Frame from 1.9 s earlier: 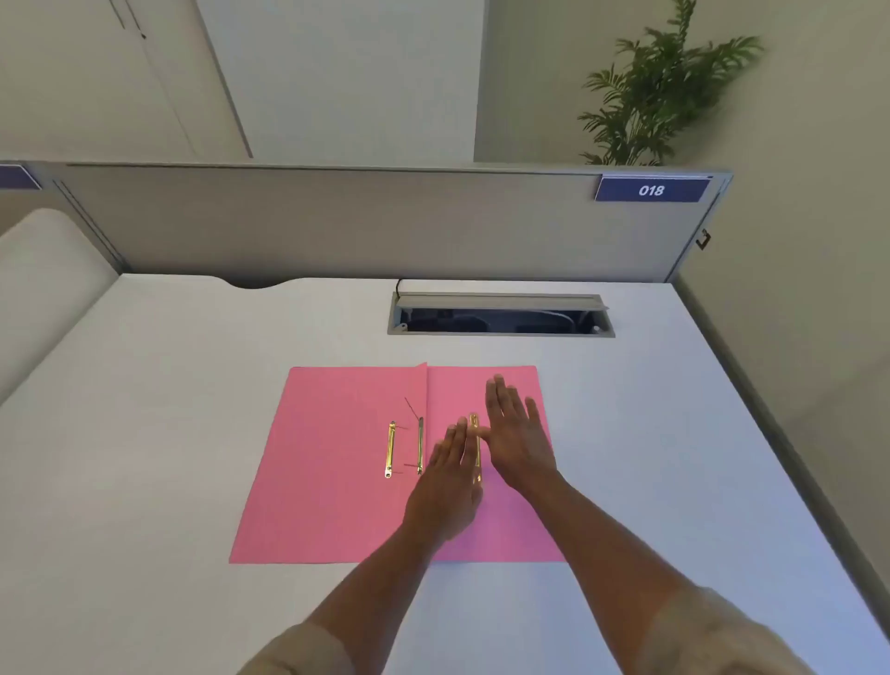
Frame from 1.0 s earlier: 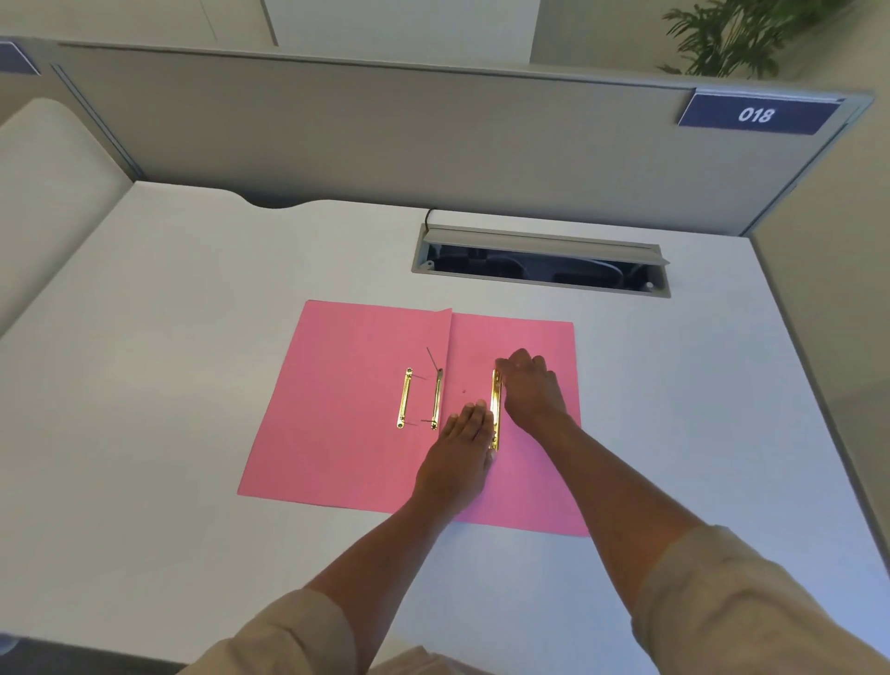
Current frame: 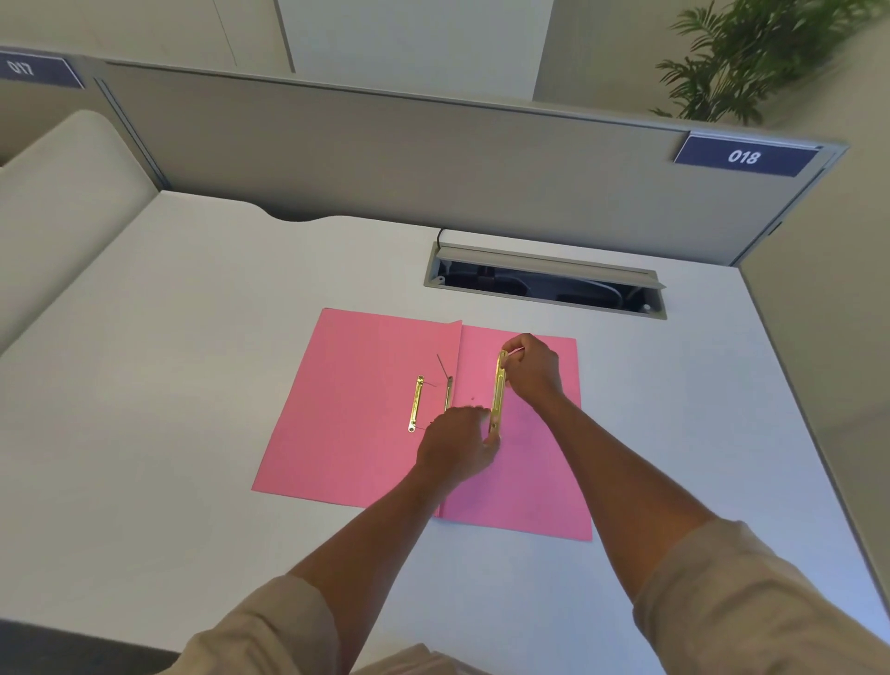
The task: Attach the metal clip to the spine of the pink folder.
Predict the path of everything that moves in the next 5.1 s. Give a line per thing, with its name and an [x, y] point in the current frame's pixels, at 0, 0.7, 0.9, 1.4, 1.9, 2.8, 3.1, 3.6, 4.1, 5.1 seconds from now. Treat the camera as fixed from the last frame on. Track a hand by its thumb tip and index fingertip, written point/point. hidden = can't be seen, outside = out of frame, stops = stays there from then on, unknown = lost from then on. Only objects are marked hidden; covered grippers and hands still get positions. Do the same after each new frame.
gold metal clip bar: [498, 394] [426, 370] [421, 372] [423, 375] [430, 378] [432, 380] [431, 380] [434, 388] [442, 400] [446, 405]
left hand: [497, 427]/[489, 419] [421, 368]/[428, 376] [417, 372]/[422, 379] [417, 377]/[424, 381] [423, 379]/[429, 387] [430, 377]/[432, 380] [429, 376]/[432, 380] [431, 384]/[434, 388] [439, 399]/[438, 405] [441, 405]/[450, 393]
right hand: [513, 358]/[502, 353] [442, 337]/[435, 330] [447, 335]/[440, 333] [445, 365]/[439, 363] [444, 367]/[442, 363] [439, 418]/[429, 418] [436, 414]/[424, 414] [447, 411]/[438, 409] [443, 413]/[451, 413] [455, 374]/[449, 372]

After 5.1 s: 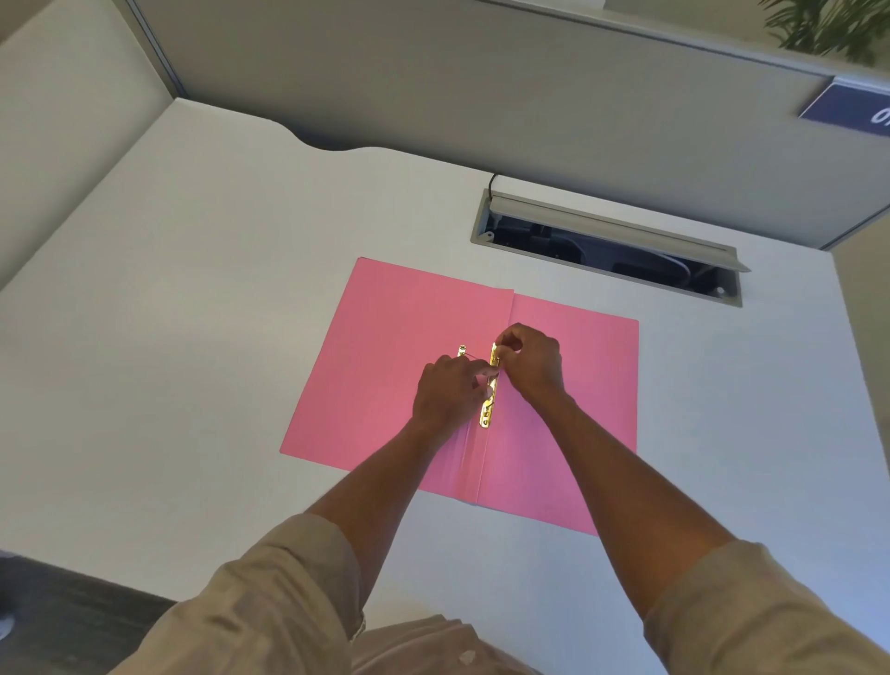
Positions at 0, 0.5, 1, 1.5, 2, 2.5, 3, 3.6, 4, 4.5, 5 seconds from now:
left hand: [485, 384]/[495, 372] [486, 382]/[493, 356] [481, 380]/[491, 357] [485, 381]/[491, 356] [483, 381]/[492, 353] [484, 381]/[491, 351] [483, 380]/[491, 353] [488, 389]/[496, 364] [488, 396]/[496, 363] [486, 398]/[497, 363] [494, 411]/[496, 363]
right hand: [503, 351]/[497, 348] [510, 347]/[508, 351] [507, 348]/[507, 351] [504, 341]/[501, 340] [508, 341]/[502, 341] [505, 340]/[501, 343] [504, 336]/[503, 336] [491, 379]/[501, 387] [507, 427]/[492, 424] [493, 435]/[477, 430] [492, 431]/[476, 426]

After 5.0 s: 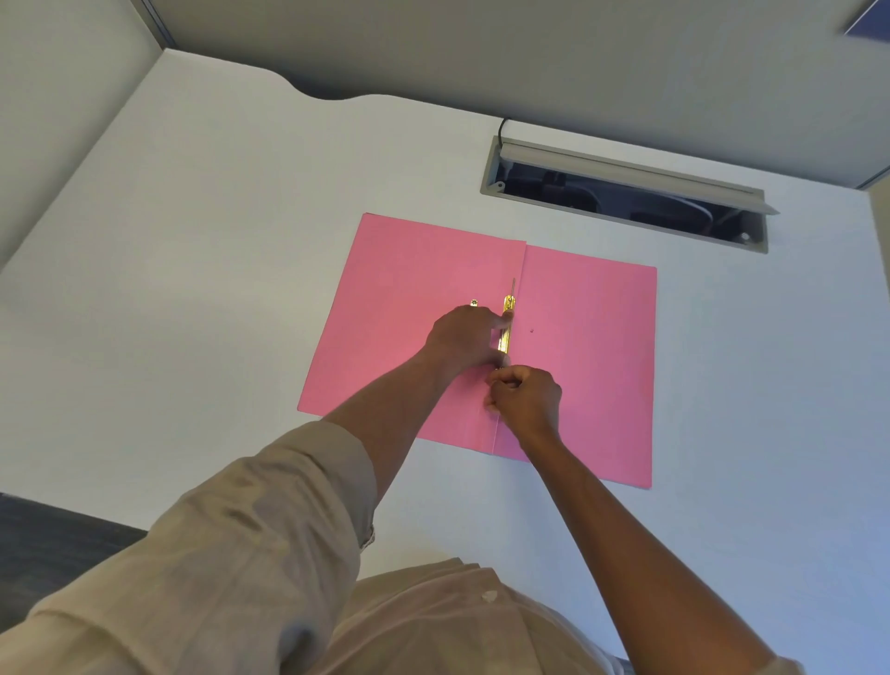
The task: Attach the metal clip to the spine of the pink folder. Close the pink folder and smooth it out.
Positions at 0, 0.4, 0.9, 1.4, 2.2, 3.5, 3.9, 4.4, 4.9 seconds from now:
pink paper folder: [495, 344] [495, 344] [495, 344] [495, 344] [495, 344] [495, 347] [499, 349] [541, 366] [613, 382]
left hand: [508, 364]/[510, 317] [509, 365]/[509, 320] [504, 362]/[509, 319] [507, 361]/[510, 315] [506, 358]/[509, 312] [339, 284]/[334, 292] [336, 256]/[358, 258] [473, 214]/[484, 248] [646, 258]/[627, 248]
right hand: [506, 384]/[490, 380] [521, 388]/[504, 378] [509, 380]/[497, 378] [509, 394]/[513, 403] [541, 350]/[574, 316] [544, 350]/[575, 316] [545, 351]/[577, 317] [543, 353]/[575, 317] [625, 376]/[656, 343]

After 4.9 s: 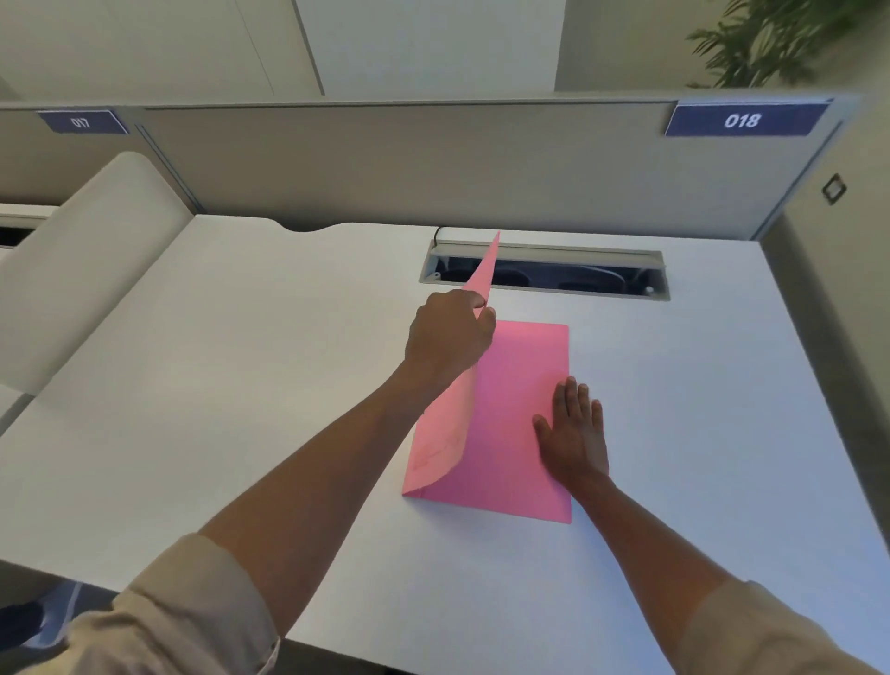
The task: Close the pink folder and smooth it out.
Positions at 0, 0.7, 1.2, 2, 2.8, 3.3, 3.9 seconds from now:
pink paper folder: [487, 408] [506, 404] [497, 408] stops
left hand: [489, 305]/[486, 301] [563, 375]/[562, 386] [573, 404]/[572, 407] [544, 417]/[543, 422] [471, 419]/[456, 383] [449, 412]/[427, 386] [442, 402]/[423, 367]
right hand: [543, 416]/[570, 385] [591, 425]/[615, 392] [594, 422]/[615, 391] [591, 424]/[615, 392] [539, 417]/[559, 380] [524, 430]/[541, 394] [525, 429]/[541, 392]

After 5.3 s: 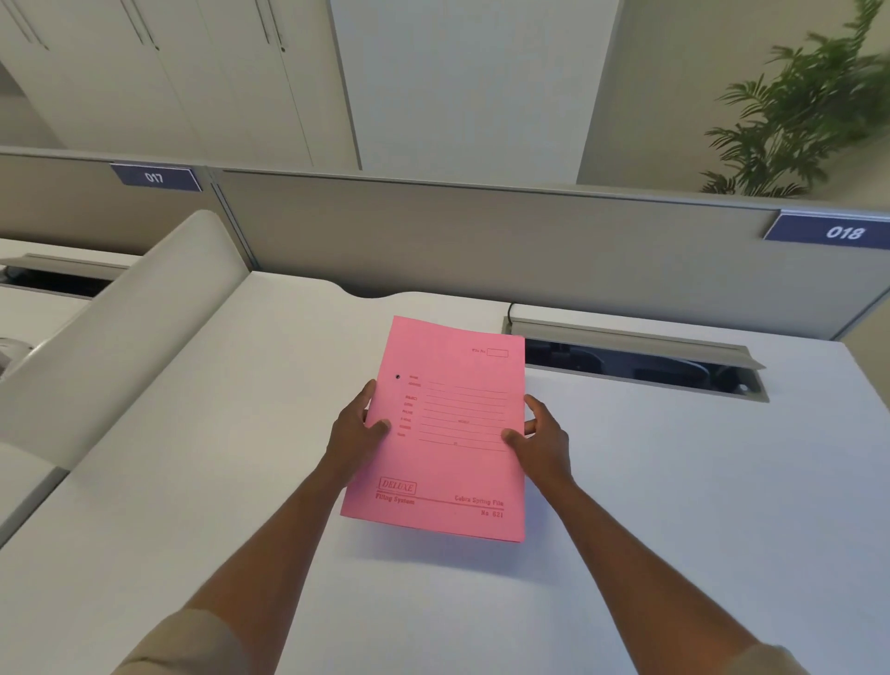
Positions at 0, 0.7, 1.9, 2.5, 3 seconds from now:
pink paper folder: [448, 422] [434, 366] stops
left hand: [382, 425]/[377, 389] [383, 360]/[367, 334] [405, 355]/[399, 331] [441, 362]/[441, 339] [440, 365]/[434, 339]
right hand: [505, 428]/[522, 397] [487, 374]/[495, 351] [483, 359]/[485, 352] [452, 364]/[464, 344] [450, 373]/[465, 347]

